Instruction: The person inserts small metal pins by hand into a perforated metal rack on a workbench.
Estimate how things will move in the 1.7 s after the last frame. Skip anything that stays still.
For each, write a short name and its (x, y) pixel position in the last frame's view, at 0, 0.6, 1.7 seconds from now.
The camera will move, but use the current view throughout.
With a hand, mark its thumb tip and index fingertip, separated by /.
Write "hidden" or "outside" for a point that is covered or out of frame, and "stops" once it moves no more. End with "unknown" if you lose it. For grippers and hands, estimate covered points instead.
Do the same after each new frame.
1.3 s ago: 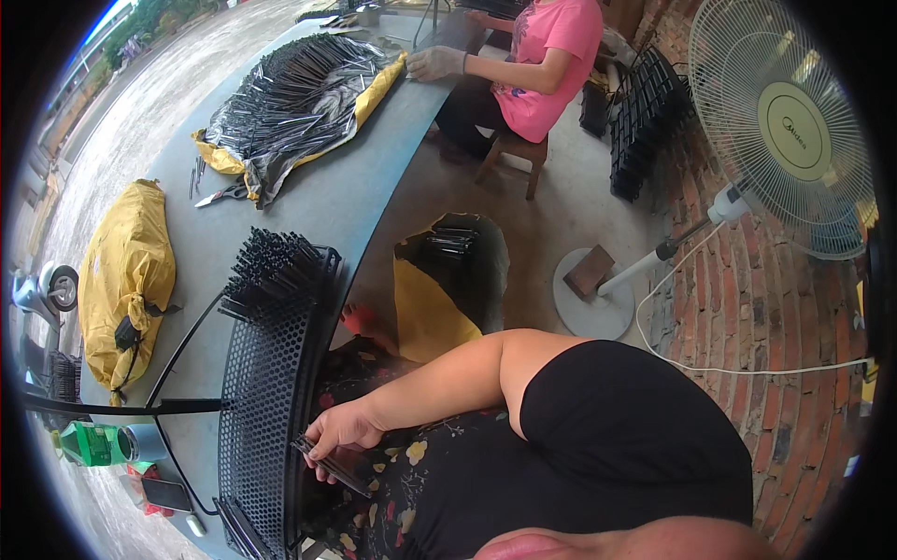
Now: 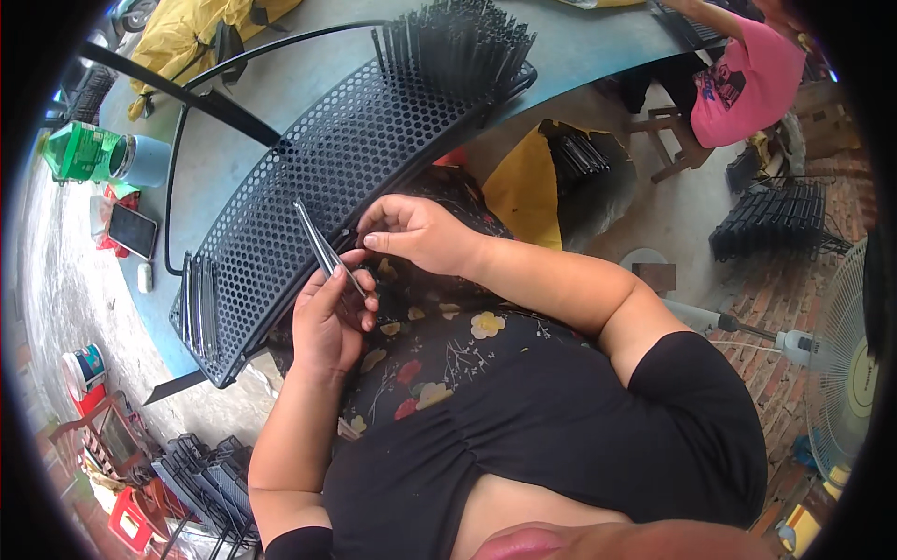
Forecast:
small bunch of dark metal pins: (327, 249) (335, 251) (466, 52)
left hand: (336, 264)/(359, 254) (343, 266)/(364, 260) (297, 282)/(285, 245)
right hand: (368, 239)/(359, 232) (373, 232)/(363, 225) (486, 40)/(491, 24)

